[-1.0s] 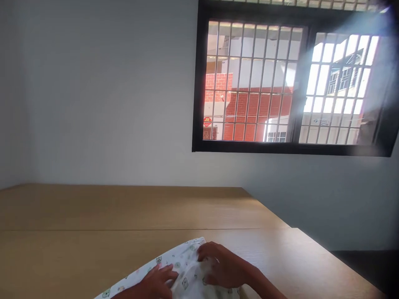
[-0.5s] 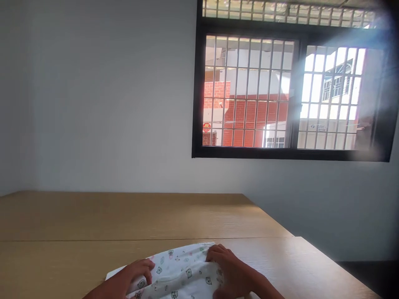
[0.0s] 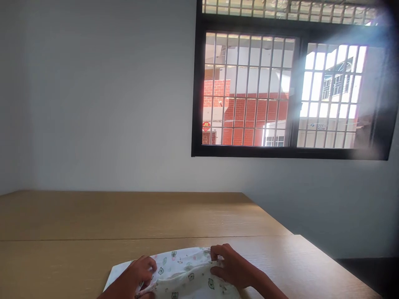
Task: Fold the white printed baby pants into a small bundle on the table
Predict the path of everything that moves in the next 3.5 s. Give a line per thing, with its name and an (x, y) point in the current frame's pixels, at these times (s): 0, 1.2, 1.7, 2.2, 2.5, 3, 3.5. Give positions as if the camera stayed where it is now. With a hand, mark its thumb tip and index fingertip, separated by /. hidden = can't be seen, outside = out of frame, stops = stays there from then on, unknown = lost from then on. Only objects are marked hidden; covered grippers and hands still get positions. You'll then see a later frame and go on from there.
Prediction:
white printed baby pants: (181, 275) (184, 279) (191, 279) (196, 280) (184, 275) (185, 275) (192, 281)
left hand: (150, 295)/(149, 289) (135, 265)/(139, 260) outside/(153, 276) outside/(150, 286) (141, 269)/(144, 264) outside/(153, 278) (135, 296)/(133, 286)
right hand: (218, 272)/(216, 263) (229, 257)/(223, 246) (243, 267)/(222, 250) (242, 264)/(220, 247) (238, 278)/(220, 253) (243, 288)/(223, 265) (229, 250)/(241, 254)

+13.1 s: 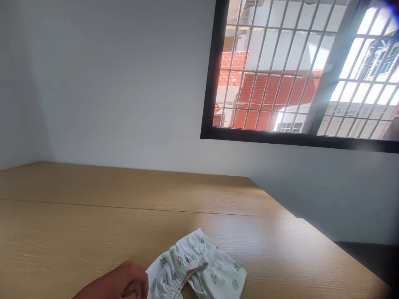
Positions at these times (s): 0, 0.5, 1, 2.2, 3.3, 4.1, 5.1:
white printed baby pants: hidden hidden (202, 278) (208, 280) (194, 263) (198, 277) (191, 296)

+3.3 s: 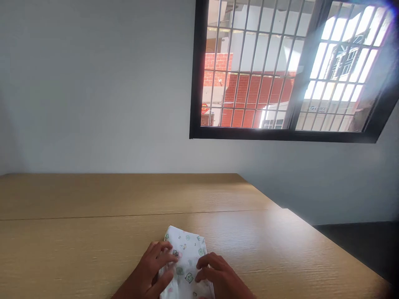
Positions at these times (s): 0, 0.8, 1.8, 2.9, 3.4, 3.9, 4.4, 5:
white printed baby pants: (186, 264) (188, 279) outside (186, 288) (199, 291) (195, 285) (200, 293) (197, 286)
left hand: (171, 278)/(179, 262) (173, 266)/(171, 246) (168, 293)/(170, 260) (168, 284)/(178, 262) outside/(184, 262) outside/(189, 281) outside/(181, 255) outside
right hand: (198, 297)/(193, 280) (203, 267)/(204, 265) outside outside/(201, 289) (213, 248)/(214, 255) outside (214, 257)/(212, 259) outside

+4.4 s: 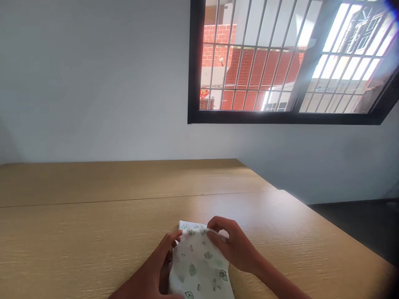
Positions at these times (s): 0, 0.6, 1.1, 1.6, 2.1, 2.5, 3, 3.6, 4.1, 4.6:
white printed baby pants: (198, 263) (195, 258) (190, 250) (191, 251) (189, 251) (187, 241) (171, 232) (179, 250) (177, 250) (184, 252)
left hand: outside/(181, 233) outside/(193, 269) (164, 266)/(180, 256) (182, 266)/(185, 269) (172, 244)/(172, 244) (173, 251)/(178, 241) (151, 224)/(144, 211) (163, 256)/(166, 229) (158, 244)/(164, 225) (165, 282)/(174, 258)
right hand: (212, 233)/(210, 236) outside/(191, 277) (206, 257)/(203, 256) (208, 269)/(201, 262) (207, 237)/(211, 238) (200, 265)/(197, 266) (200, 287)/(198, 284) (198, 269)/(194, 262) (189, 279)/(189, 279) (199, 294)/(193, 282)

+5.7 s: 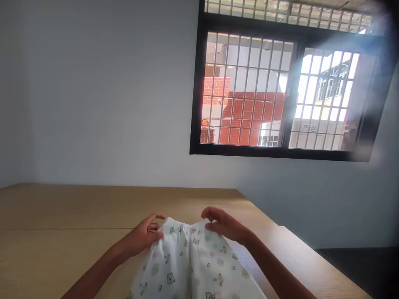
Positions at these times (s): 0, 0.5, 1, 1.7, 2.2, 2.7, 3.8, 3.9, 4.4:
white printed baby pants: (192, 262) (186, 275) (185, 265) (189, 270) (177, 283) (178, 283) (165, 283) (166, 283) (171, 286)
left hand: (167, 230)/(165, 219) (155, 298)/(167, 270) outside outside/(154, 260) (140, 291)/(145, 282) (140, 254)/(133, 268) outside/(168, 273) outside/(168, 274) outside
right hand: (208, 227)/(206, 221) (201, 260)/(192, 250) (212, 280)/(218, 270) (209, 261)/(203, 247) (215, 267)/(215, 267) (218, 250)/(222, 251) unknown

